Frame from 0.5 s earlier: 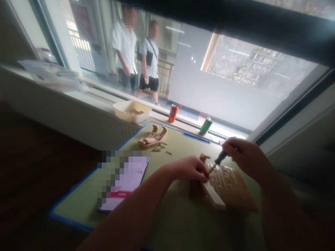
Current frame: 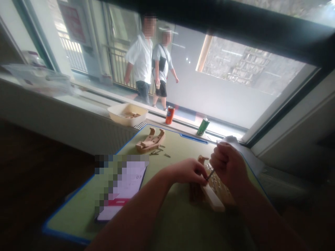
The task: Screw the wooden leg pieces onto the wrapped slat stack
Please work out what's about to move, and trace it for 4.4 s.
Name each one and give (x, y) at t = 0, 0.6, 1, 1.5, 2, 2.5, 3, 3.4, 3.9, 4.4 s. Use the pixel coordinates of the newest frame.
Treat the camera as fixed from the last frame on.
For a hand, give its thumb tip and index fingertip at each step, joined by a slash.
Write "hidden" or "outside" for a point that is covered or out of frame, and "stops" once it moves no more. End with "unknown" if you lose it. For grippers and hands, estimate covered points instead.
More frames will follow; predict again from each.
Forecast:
black-handled screwdriver: (211, 174) (216, 163) (221, 156) (222, 155) (222, 154) (220, 164) (219, 163) (218, 166) (216, 164) (218, 168)
curved wooden leg piece: (210, 193) (211, 197) (210, 199) (211, 201) (214, 196) (213, 193) (215, 192) (218, 198) stops
left hand: (209, 187)/(208, 183) (210, 190)/(206, 186) (210, 188)/(206, 187) (210, 190)/(206, 188) (211, 187)/(211, 184) (213, 187)/(214, 183) (221, 178)/(220, 167) (223, 173)/(219, 168) (221, 170)/(219, 164) (227, 177)/(219, 175)
right hand: (217, 146)/(228, 157) (212, 151)/(218, 161) (208, 156)/(216, 164) (211, 155)/(218, 163) (212, 152)/(218, 159) (226, 151)/(218, 146) (225, 153)/(219, 146) (219, 155)/(225, 154) (223, 153)/(214, 145) (224, 160)/(218, 155)

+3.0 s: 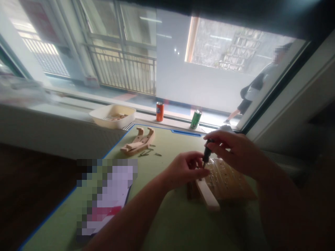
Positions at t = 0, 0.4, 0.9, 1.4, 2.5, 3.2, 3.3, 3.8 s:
black-handled screwdriver: (206, 158) (206, 160) (204, 158) (205, 163) (212, 165) (208, 169) (209, 167) (210, 157)
curved wooden leg piece: (204, 188) (207, 194) (207, 194) (207, 194) (207, 194) (208, 196) (208, 195) (203, 185)
left hand: (210, 172)/(209, 161) (211, 168)/(208, 161) (209, 164)/(208, 158) (216, 171)/(208, 169) (215, 174)/(215, 173) (204, 188)/(202, 186) (204, 188)/(203, 186) (203, 182)/(203, 178)
right hand: (212, 146)/(205, 139) (205, 149)/(212, 147) (209, 146)/(200, 139) (210, 154)/(204, 149) (213, 164)/(206, 159) (211, 165)/(204, 146) (211, 171)/(205, 158) (209, 165)/(203, 156)

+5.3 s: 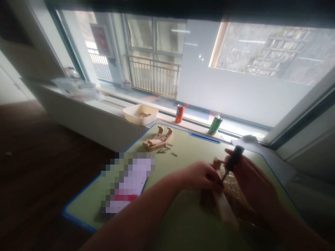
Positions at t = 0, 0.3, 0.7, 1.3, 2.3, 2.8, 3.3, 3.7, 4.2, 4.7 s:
black-handled screwdriver: (230, 165) (231, 165) (232, 163) (237, 165) (234, 162) (222, 155) (234, 155) (235, 159) stops
curved wooden leg piece: (221, 199) (222, 201) (221, 198) (222, 196) (221, 194) (217, 182) (218, 184) stops
left hand: (223, 192)/(225, 187) (223, 193)/(224, 188) (224, 192)/(223, 189) (224, 193)/(224, 188) (222, 190)/(223, 186) (222, 178)/(219, 178) (224, 183)/(221, 180) (224, 184)/(221, 181) stops
right hand: (242, 163)/(231, 154) (236, 163)/(230, 160) (239, 162)/(231, 151) (239, 166)/(235, 159) (234, 160)/(227, 151) (225, 164)/(217, 155) (234, 163)/(226, 141) (243, 153)/(231, 140) (235, 153)/(243, 159) (244, 155)/(233, 147)

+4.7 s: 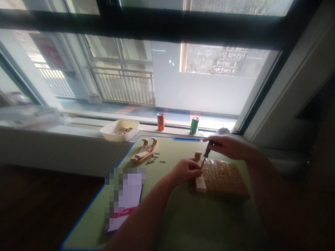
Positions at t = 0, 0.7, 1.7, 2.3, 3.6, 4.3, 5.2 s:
left hand: (203, 173)/(203, 173) (203, 173)/(203, 172) (202, 170)/(201, 170) (204, 171)/(202, 173) (203, 172)/(203, 171) (204, 168)/(202, 169) (204, 166)/(205, 167)
right hand: (210, 148)/(204, 144) (209, 147)/(206, 147) (202, 145)/(210, 150) (206, 149)/(204, 149) (206, 151)/(204, 146) stops

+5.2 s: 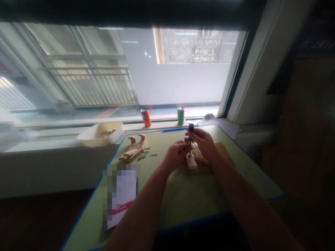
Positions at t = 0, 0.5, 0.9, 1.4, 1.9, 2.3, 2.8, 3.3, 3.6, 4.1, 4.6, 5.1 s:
left hand: (191, 148)/(193, 149) (192, 149)/(192, 149) (193, 150)/(195, 150) (192, 148)/(193, 149) (193, 149)/(192, 149) (191, 148)/(194, 149) (191, 150)/(193, 150) (200, 128)/(195, 125) (197, 126)/(192, 131) (193, 127)/(198, 127) (197, 128)/(189, 132) (199, 132)/(192, 137)
right hand: (191, 134)/(188, 131) (191, 133)/(191, 133) (189, 134)/(193, 132) (195, 130)/(190, 129) (189, 136)/(193, 134) (191, 136)/(188, 130) (189, 137)/(193, 135) (188, 136)/(190, 133) (187, 138)/(188, 133) (190, 136)/(185, 137) (189, 141)/(188, 140) (188, 142)/(189, 141)

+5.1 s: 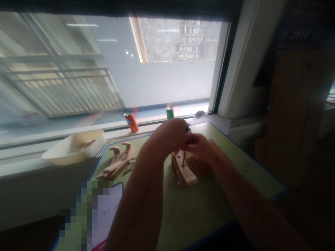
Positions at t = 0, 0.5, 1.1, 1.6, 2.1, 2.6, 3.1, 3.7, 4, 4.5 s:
black-handled screwdriver: (186, 146) (185, 150) (177, 146) (176, 146) (179, 146) (177, 146) (178, 145) (178, 145) (175, 146) (172, 144)
curved wooden leg piece: (184, 168) (184, 168) (184, 168) (184, 168) (184, 168) (184, 168) (184, 168) (184, 168) (184, 168) (174, 179)
plastic-wrapped wooden slat stack: (202, 164) (202, 164) (198, 167) (193, 167) stops
left hand: (191, 135)/(184, 141) (187, 137)/(182, 143) (179, 135)/(181, 136) (178, 135)/(175, 140) (182, 134)/(180, 139) (184, 134)/(178, 143) (183, 135)/(177, 143) (172, 133)/(164, 140) (163, 152)/(163, 157) (176, 163)/(177, 168)
right hand: (180, 148)/(181, 146) (190, 154)/(180, 144) (187, 148)/(186, 148) (176, 148)/(173, 146) (175, 149)/(176, 146) (175, 150)/(174, 149) (177, 147)/(174, 146) (175, 150)/(174, 147) (174, 149)/(172, 147) (174, 147)/(172, 131)

